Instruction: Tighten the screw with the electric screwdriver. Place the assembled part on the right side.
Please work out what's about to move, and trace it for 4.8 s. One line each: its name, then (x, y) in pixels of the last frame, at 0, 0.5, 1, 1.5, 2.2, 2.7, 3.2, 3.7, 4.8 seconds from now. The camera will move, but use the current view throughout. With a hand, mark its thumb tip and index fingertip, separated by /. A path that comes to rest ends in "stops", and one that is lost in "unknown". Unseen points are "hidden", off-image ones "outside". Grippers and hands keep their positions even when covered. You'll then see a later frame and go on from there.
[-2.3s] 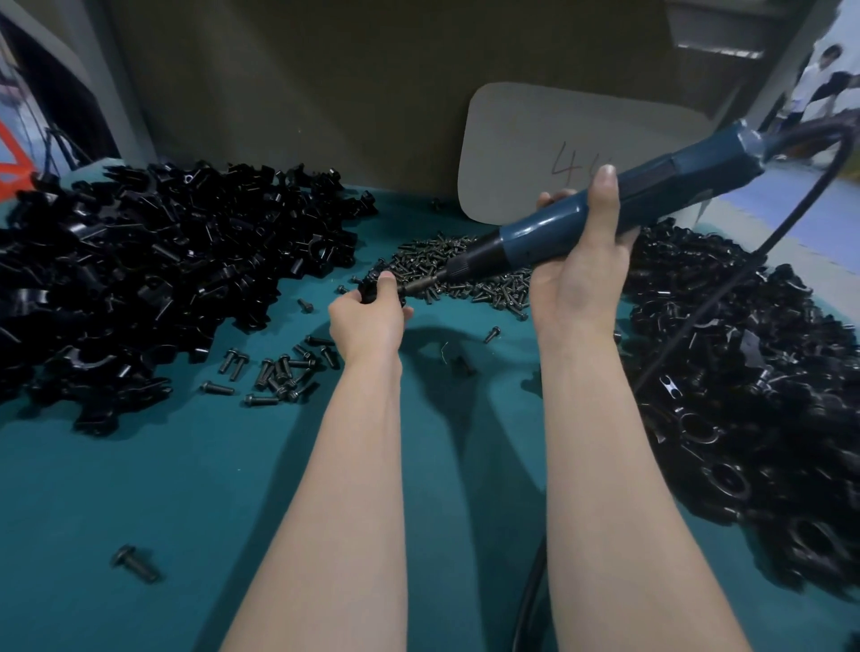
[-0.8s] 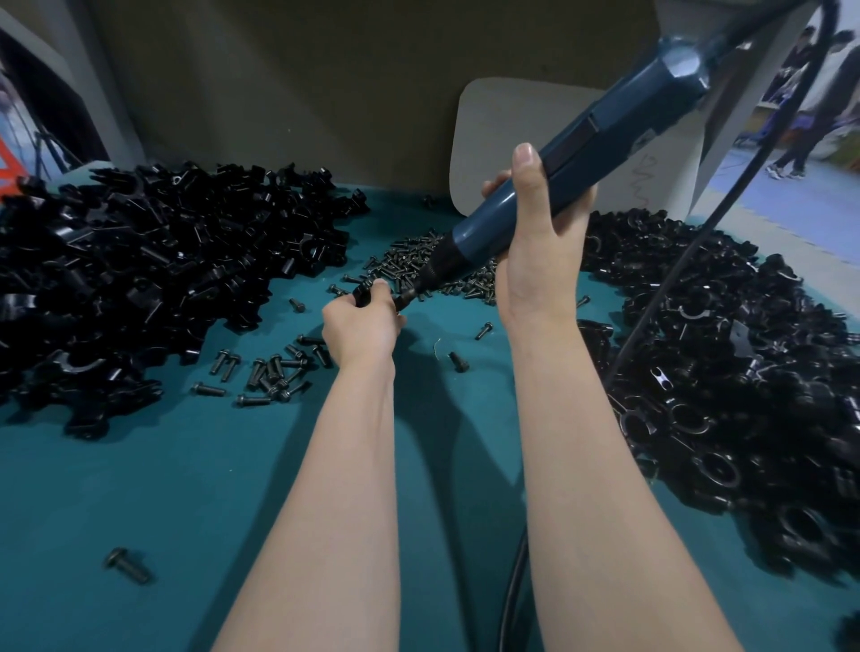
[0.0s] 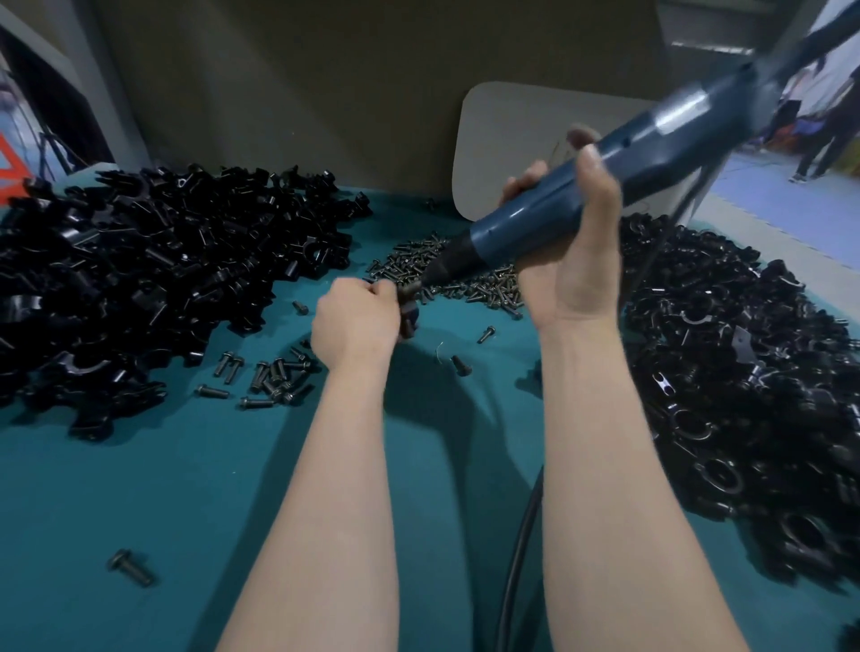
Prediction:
blue electric screwdriver: (591, 185) (552, 290) (527, 349) (526, 356) (530, 348) stops
assembled black clamp: (402, 312) (439, 393) (436, 391) (440, 375) (498, 255) (761, 316) hidden hidden hidden
left hand: (378, 278)/(391, 304) (399, 289)/(414, 310) (411, 291)/(407, 324) (465, 348)/(449, 337) (486, 233)/(473, 228) (787, 305)/(748, 298) (576, 225)/(587, 218) (244, 230)/(245, 221) (401, 237)/(384, 236)
right hand: (550, 146)/(553, 134) (558, 225)/(557, 245) (501, 322)/(550, 277) (502, 289)/(533, 285) (523, 224)/(522, 235) (808, 320)/(782, 319) (651, 234)/(638, 223) (312, 273)/(304, 226) (405, 241)/(405, 235)

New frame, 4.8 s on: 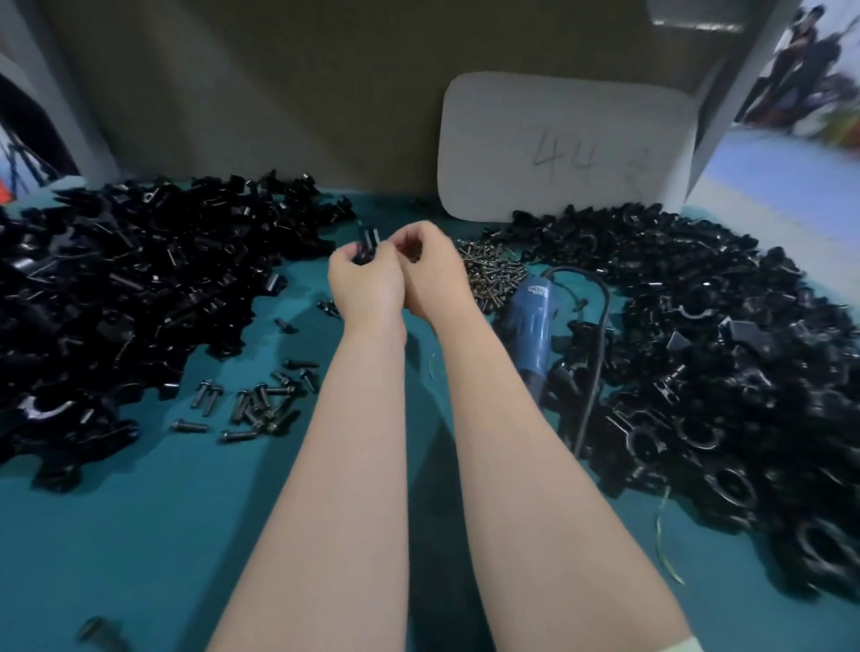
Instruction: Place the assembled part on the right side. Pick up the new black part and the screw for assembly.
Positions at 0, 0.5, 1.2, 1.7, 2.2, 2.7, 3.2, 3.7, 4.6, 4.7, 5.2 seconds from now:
black clamp half: (365, 245) (361, 228) (597, 233) (584, 246) (589, 229) (531, 238) (412, 291) (411, 291) (414, 297) stops
black clamp half: hidden hidden hidden hidden hidden (575, 227) (466, 273) (455, 277) (430, 285) (429, 285) (426, 294)
left hand: (385, 246)/(367, 244) (370, 219)/(349, 217) (602, 245)/(604, 236) (582, 228)/(591, 234) (582, 208)/(585, 232) (521, 228)/(522, 222) (417, 279)/(414, 273) (422, 295)/(408, 274) (436, 282)/(416, 278) (435, 283)/(412, 278) (421, 303)/(407, 284)
right hand: (390, 249)/(389, 244) (486, 236)/(484, 225) (625, 272)/(652, 278) (616, 288)/(628, 291) (622, 288)/(626, 283) (591, 226)/(592, 200) (487, 275)/(476, 245) (463, 281)/(460, 285) (448, 286)/(437, 287) (448, 286)/(440, 290) (433, 284)/(426, 298)

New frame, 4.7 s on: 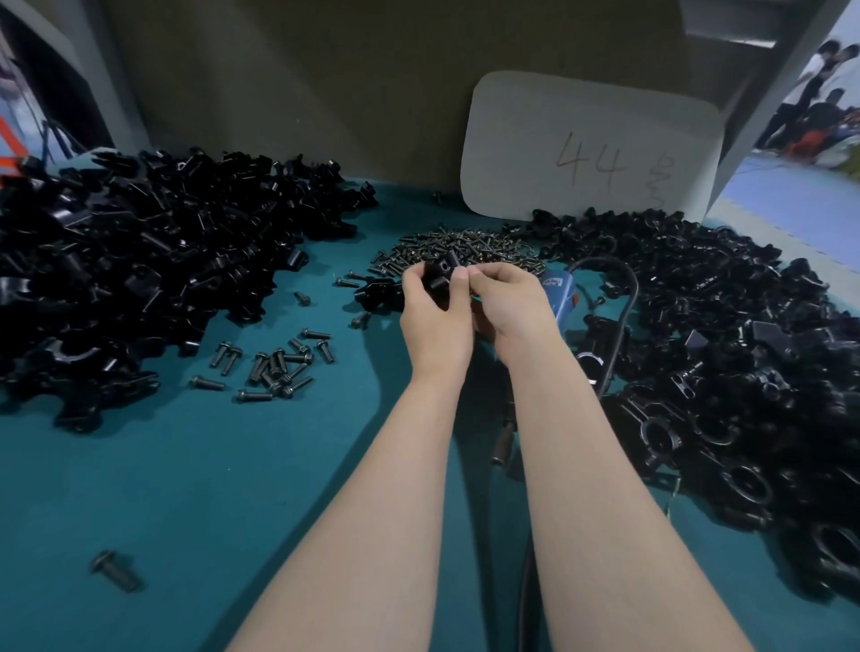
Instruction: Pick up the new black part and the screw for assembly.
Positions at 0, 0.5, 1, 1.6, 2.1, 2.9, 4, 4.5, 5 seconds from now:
black clamp half: (435, 278) (436, 281) (439, 280) (400, 263) (394, 270) (445, 283) (443, 290) (430, 296) (420, 285)
black clamp half: (450, 268) (447, 276) (445, 276) (407, 249) (401, 257) (450, 276) (449, 284) (434, 288) (426, 277)
small metal screw: hidden hidden hidden hidden hidden (485, 256) (457, 265) (434, 272) (437, 259)
left hand: (457, 266)/(433, 260) (441, 284)/(428, 266) (447, 295)/(433, 271) (419, 254)/(410, 255) (413, 255)/(402, 258) (465, 266)/(433, 258) (461, 266)/(447, 282) (447, 269)/(420, 282) (442, 263)/(418, 273)
right hand: (469, 270)/(461, 273) (454, 266)/(447, 279) (438, 281)/(437, 279) (474, 279)/(477, 244) (462, 288)/(463, 265) (497, 244)/(493, 236) (455, 255)/(453, 251) (430, 249)/(451, 270) (464, 254)/(467, 265)

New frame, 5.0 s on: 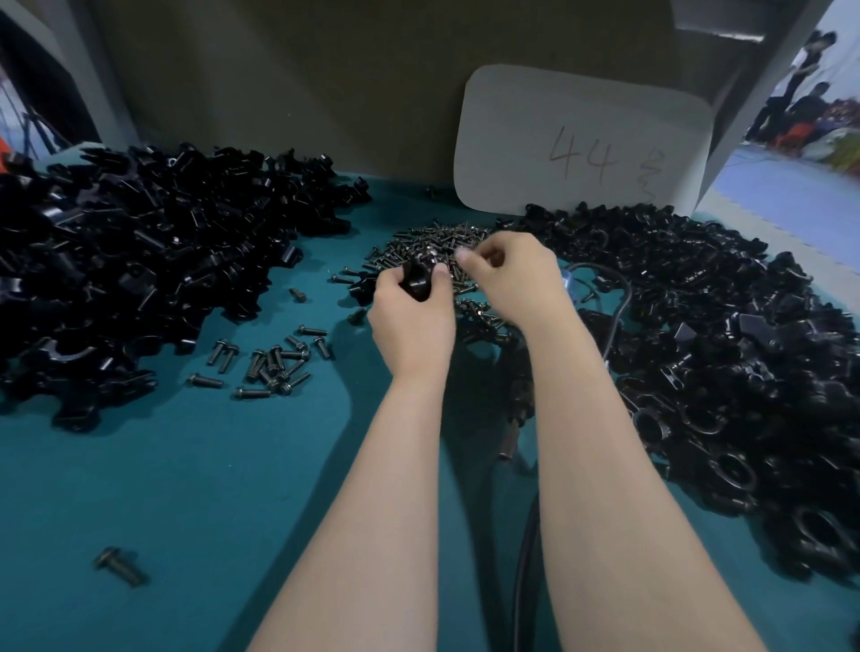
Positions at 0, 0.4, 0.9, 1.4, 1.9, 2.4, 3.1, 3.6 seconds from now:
black clamp half: (415, 281) (417, 273) (409, 274) (415, 271) (412, 271) (413, 269) (400, 267) (406, 267)
black clamp half: (421, 273) (427, 269) (421, 277) (427, 275) (425, 273) (424, 268) (408, 261) (414, 261)
small metal screw: (431, 255) (426, 253) (406, 254) (412, 253) (409, 252) (416, 251) hidden hidden
left hand: (436, 260)/(413, 269) (437, 266)/(424, 271) (425, 266)/(417, 271) (430, 264)/(420, 267) (424, 264)/(416, 271) (433, 262)/(420, 264) (423, 257)/(403, 260) (431, 256)/(407, 250)
right hand: (458, 250)/(461, 261) (468, 330)/(469, 309) (481, 291)/(457, 295) (458, 314)/(452, 298) (456, 270)/(459, 262) (447, 271)/(451, 270) (438, 268)/(428, 279) (443, 256)/(443, 293)

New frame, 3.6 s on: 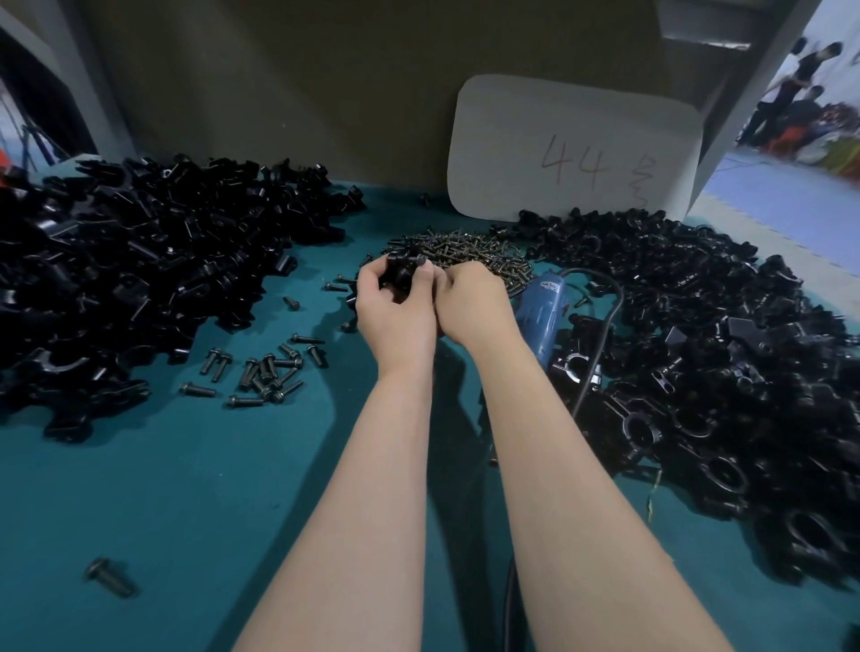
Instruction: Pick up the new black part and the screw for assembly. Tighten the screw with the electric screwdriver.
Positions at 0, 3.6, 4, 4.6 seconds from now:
blue electric screwdriver: (540, 325) hidden (557, 257) (582, 253)
black clamp half: (399, 276) (394, 291) (389, 295) (400, 296)
black clamp half: (407, 269) (400, 284) (394, 289) (405, 289)
left hand: (424, 264)/(399, 259) (407, 283)/(394, 277) (401, 279)/(392, 288) (413, 281)/(407, 302)

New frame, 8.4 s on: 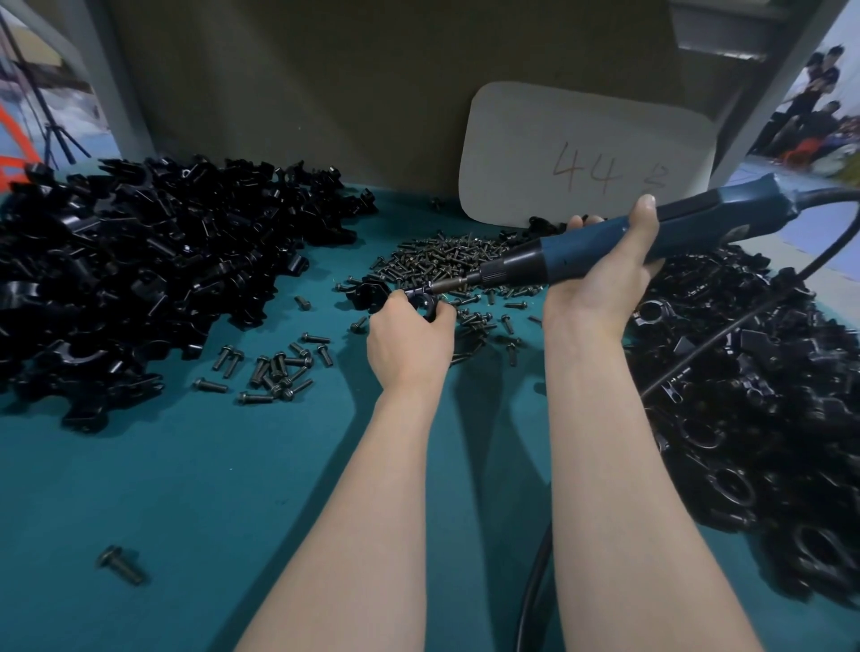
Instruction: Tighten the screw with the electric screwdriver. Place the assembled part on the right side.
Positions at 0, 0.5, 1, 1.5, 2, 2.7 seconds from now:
blue electric screwdriver: (611, 245) (607, 241) (604, 243) (610, 229) (626, 221) (534, 327)
black clamp half: (421, 304) (418, 301) (419, 300) (417, 297) (382, 275) (402, 282)
black clamp half: (426, 300) (423, 297) (425, 296) (422, 295) (386, 271) (406, 278)
left hand: (438, 297)/(427, 308) (437, 295)/(423, 308) (434, 297)/(421, 305) (434, 295)/(419, 301) (396, 255)/(407, 272) (385, 255)/(405, 268)
right hand: (638, 205)/(643, 218) (626, 199)/(634, 216) (623, 199)/(627, 212) (607, 187)/(595, 197) (632, 158)/(615, 187) (509, 293)/(573, 289)

